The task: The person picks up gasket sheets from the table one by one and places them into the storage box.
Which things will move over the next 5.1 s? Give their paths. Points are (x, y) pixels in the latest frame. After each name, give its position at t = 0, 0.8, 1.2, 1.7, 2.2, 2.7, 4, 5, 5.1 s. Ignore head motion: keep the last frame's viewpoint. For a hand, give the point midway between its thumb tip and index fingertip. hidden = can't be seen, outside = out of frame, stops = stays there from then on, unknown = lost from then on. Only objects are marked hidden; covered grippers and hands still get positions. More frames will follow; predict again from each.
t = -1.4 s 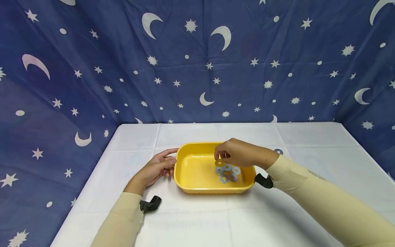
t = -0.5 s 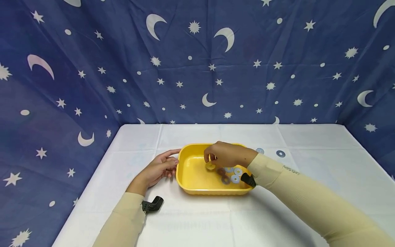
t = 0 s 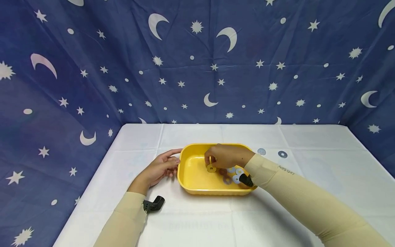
right hand: (208, 167) (209, 168) (210, 164) (225, 155) (244, 154) (262, 153) (280, 154) stops

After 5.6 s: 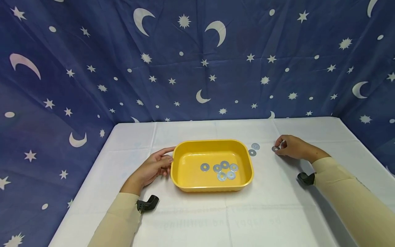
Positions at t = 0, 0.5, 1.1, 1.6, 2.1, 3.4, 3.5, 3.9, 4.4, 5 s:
silver metal washer: (275, 148) (275, 148) (274, 150) (268, 152) (259, 149) (227, 166) (226, 167) (219, 172) (214, 176) (211, 177)
right hand: (275, 150) (274, 150) (273, 150) (268, 151) (260, 151) (228, 166) (226, 167) (219, 172) (214, 175) (212, 175)

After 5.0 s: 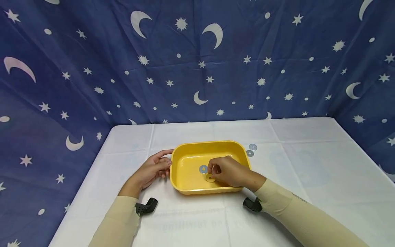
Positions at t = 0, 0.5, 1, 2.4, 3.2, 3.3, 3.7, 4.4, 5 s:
right hand: (211, 176) (209, 177) (208, 177) (231, 153) (252, 147) stops

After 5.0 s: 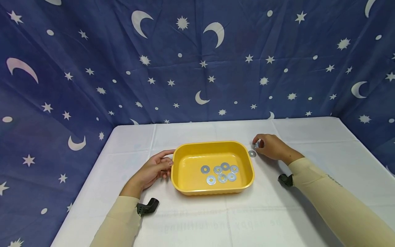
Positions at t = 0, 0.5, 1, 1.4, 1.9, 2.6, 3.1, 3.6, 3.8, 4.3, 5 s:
silver metal washer: (255, 146) (255, 146) (255, 146) (255, 147) (255, 148) (260, 151) (262, 152) (255, 150) (250, 150) (236, 146) (221, 146)
right hand: (254, 148) (254, 148) (254, 147) (254, 147) (256, 147) (259, 150) (261, 150) (256, 149) (250, 149) (236, 146) (220, 146)

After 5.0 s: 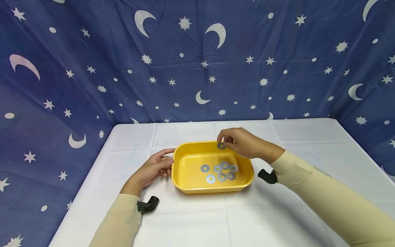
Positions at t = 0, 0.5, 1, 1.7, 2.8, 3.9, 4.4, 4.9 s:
silver metal washer: (222, 145) (216, 150) (213, 155) (212, 161) (211, 165) stops
right hand: (221, 145) (215, 149) (212, 153) (210, 159) (212, 164) (228, 145) (246, 142) (250, 147)

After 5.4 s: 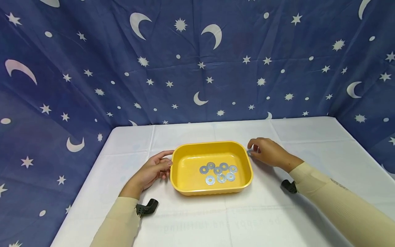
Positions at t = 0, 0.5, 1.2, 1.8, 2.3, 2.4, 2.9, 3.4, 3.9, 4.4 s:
silver metal washer: (250, 153) (250, 152) (250, 153) (250, 152) (251, 153) (251, 153) (254, 154) (258, 155) (256, 150) (242, 144)
right hand: (249, 152) (248, 154) (249, 154) (249, 154) (250, 154) (251, 154) (254, 154) (258, 153) (255, 148) (242, 143)

